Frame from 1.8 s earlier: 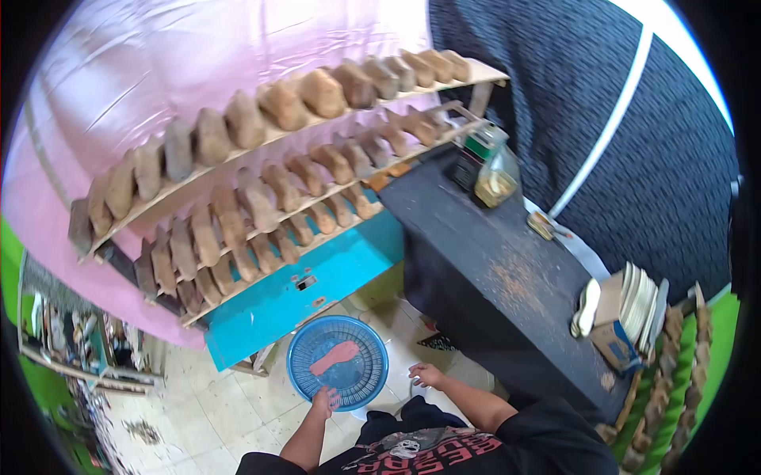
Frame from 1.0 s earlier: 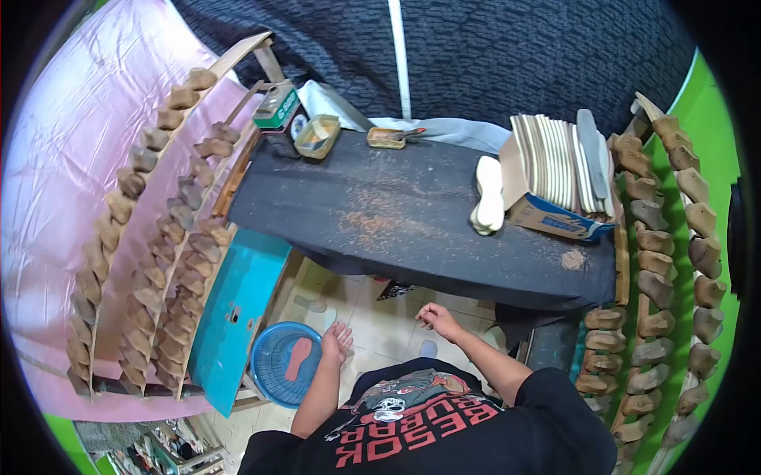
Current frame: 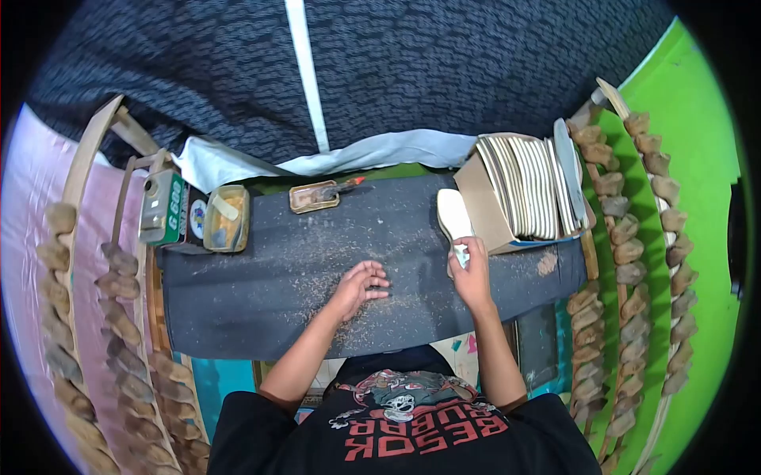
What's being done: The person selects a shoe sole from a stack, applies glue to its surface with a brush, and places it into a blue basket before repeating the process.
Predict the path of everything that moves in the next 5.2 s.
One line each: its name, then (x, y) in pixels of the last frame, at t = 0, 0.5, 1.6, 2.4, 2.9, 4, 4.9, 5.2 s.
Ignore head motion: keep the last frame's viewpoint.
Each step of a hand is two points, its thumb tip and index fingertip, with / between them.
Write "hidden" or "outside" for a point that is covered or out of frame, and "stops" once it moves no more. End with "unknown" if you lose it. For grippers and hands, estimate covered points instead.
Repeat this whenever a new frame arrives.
shoe sole with brown and white sides: (455, 223) (453, 226) (394, 256) (344, 278) (333, 275) (342, 245) (335, 255) (327, 266)
glue brush with red handle: (341, 188) (341, 188) (341, 188) (342, 188) (328, 180) (317, 229) (309, 197) (315, 179)
left hand: (372, 271)/(381, 269) (451, 243)/(442, 235) (397, 239)/(413, 232) (308, 259)/(343, 248) (292, 257)/(327, 246) (302, 224)/(335, 221) (298, 239)/(332, 240) (287, 252)/(319, 250)
right hand: (453, 258)/(459, 244) (459, 262)/(474, 234) (435, 247)/(432, 243) (350, 183)/(350, 186) (334, 170)/(330, 172) (320, 229)/(319, 219) (309, 190)/(312, 186) (314, 169)/(317, 171)

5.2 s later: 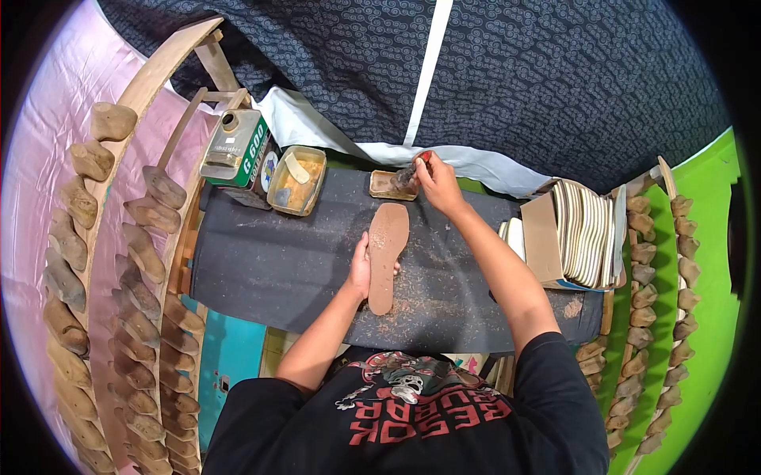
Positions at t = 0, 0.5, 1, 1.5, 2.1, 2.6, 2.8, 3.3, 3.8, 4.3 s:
shoe sole with brown and white sides: (385, 255) (380, 251) (390, 237) (402, 231) (403, 233) (404, 226) (403, 233) (388, 235) (364, 245) (365, 239)
glue brush with red handle: (413, 170) (415, 173) (423, 190) (444, 187) (433, 211) (411, 257) (419, 234) (394, 263) (409, 175) (420, 165)
left hand: (363, 231)/(393, 238) (356, 228)/(389, 234) (369, 209)/(399, 215) (380, 205)/(411, 215) (382, 210)/(413, 214) (380, 206)/(410, 203) (380, 212)/(410, 207) (368, 216)/(397, 211) (344, 225)/(371, 226) (342, 219)/(371, 219)
right hand: (417, 161)/(416, 163) (421, 165)/(423, 169) (427, 192)/(425, 180) (449, 183)/(448, 172) (435, 209)/(433, 198) (415, 273)/(411, 260) (420, 231)/(420, 223) (399, 265)/(396, 255) (415, 168)/(415, 166) (433, 154)/(428, 156)

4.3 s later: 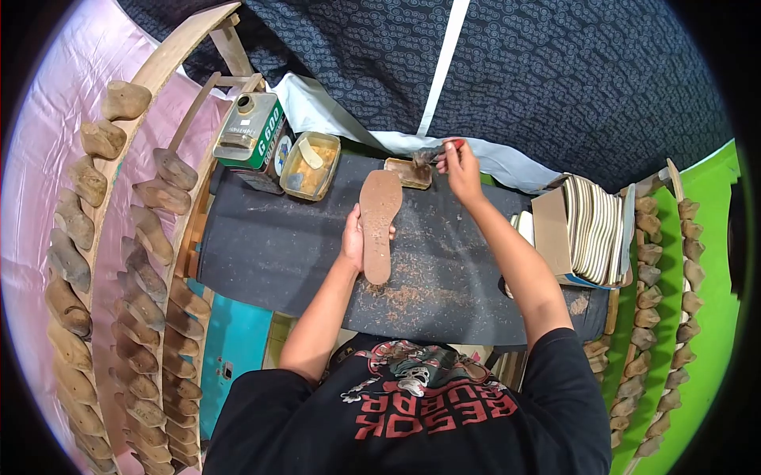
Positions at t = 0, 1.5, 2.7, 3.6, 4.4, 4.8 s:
shoe sole with brown and white sides: (378, 224) (429, 182) (424, 186) (437, 184) (457, 189) (452, 188)
glue brush with red handle: (436, 152) (450, 210) (462, 218) (482, 203) (480, 200) (476, 201)
left hand: (356, 204)/(385, 205) (401, 159)/(436, 163) (395, 166)/(429, 171) (408, 160)/(441, 167) (436, 163)/(466, 161) (428, 164)/(459, 164)
right hand: (449, 143)/(443, 145) (454, 199)/(460, 195) (467, 210)/(470, 203) (486, 198)/(490, 193) (486, 191)/(490, 187) (482, 199)/(488, 191)

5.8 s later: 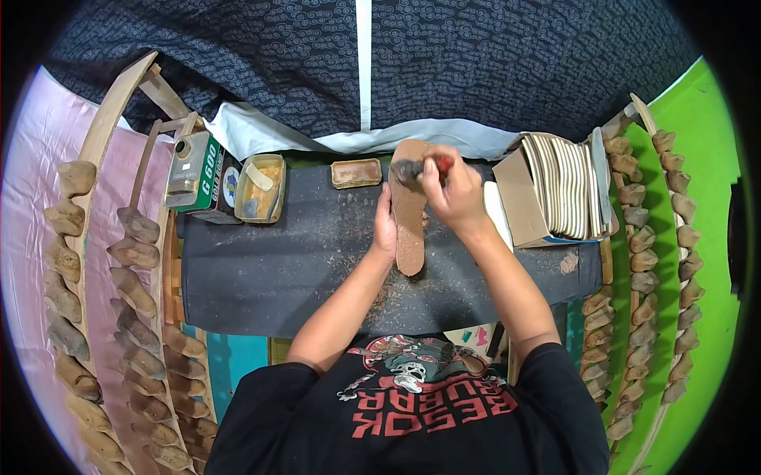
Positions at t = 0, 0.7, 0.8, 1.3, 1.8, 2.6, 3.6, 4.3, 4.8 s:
shoe sole with brown and white sides: (409, 209) (410, 213) (405, 211) (409, 213) (408, 206) (407, 206) (399, 202) (376, 219) (315, 253)
glue brush with red handle: (420, 169) (421, 150) (408, 169) (444, 138) (438, 200) (415, 245) (422, 225) (423, 192) (385, 161)
left hand: (383, 187)/(415, 185) (384, 190)/(417, 194) (381, 186)/(413, 189) (382, 190)/(417, 197) (377, 185)/(412, 184) (381, 189)/(417, 192) (368, 181)/(402, 180) (344, 200)/(380, 200) (280, 251)/(319, 243)
right hand: (431, 162)/(433, 155) (426, 142)/(428, 135) (414, 162)/(417, 154) (452, 135)/(453, 126) (450, 195)/(446, 184) (423, 246)/(421, 237) (427, 225)/(429, 212) (429, 189)/(429, 180) (393, 153)/(390, 157)

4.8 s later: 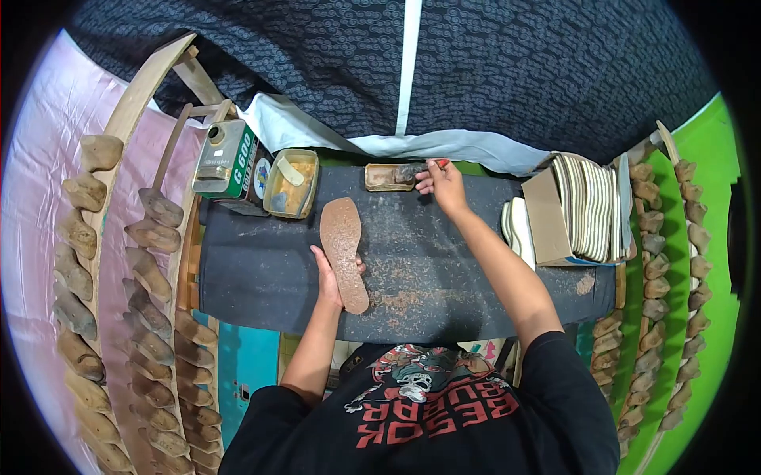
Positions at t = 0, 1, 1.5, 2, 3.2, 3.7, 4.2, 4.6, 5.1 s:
shoe sole with brown and white sides: (344, 253) (404, 234) (407, 254) (398, 329) (340, 444) (316, 425) (316, 416) stops
left hand: (309, 248)/(348, 244) (373, 224)/(405, 224) (365, 244)/(382, 227) (356, 363)/(358, 352) (320, 474)/(327, 460) (298, 444)/(310, 437) (310, 429)/(313, 429) (314, 424)/(314, 425) (330, 418)/(320, 419)
right hand: (430, 161)/(426, 165) (431, 267)/(403, 282) (452, 263)/(437, 285) (428, 292)/(429, 305) (338, 429)/(341, 431) (325, 415)/(313, 417) (319, 404)/(311, 406) (320, 405)/(309, 408) (338, 405)/(315, 405)

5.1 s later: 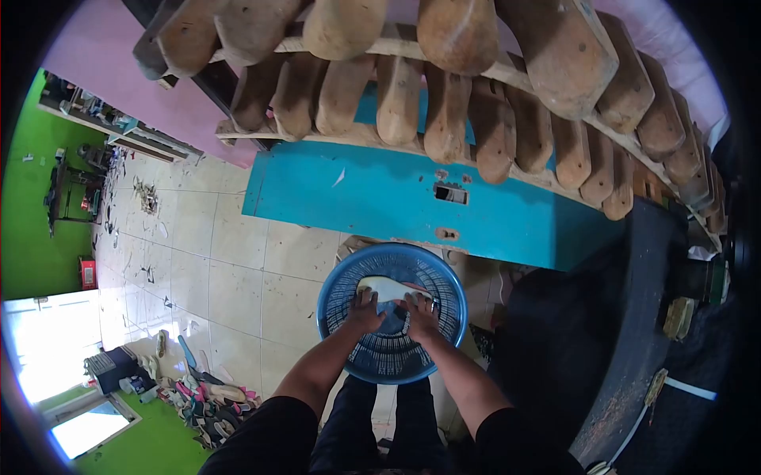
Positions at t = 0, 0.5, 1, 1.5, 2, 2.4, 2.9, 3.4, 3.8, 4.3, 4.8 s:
left hand: (386, 314)/(374, 292) (388, 312)/(376, 292) (367, 336)/(366, 311) (330, 334)/(321, 306) (321, 328)/(310, 299) (319, 353)/(308, 324) (337, 373)/(334, 343) (418, 382)/(426, 360) (571, 448)/(584, 436) (598, 444)/(606, 439) (601, 457)/(602, 457)
right hand: (411, 327)/(409, 293) (410, 334)/(407, 303) (439, 339)/(449, 313) (449, 334)/(454, 332) (427, 349)/(440, 338) (424, 358)/(437, 345) (450, 410)/(451, 403) (474, 432)/(473, 425) outside/(578, 466) outside outside

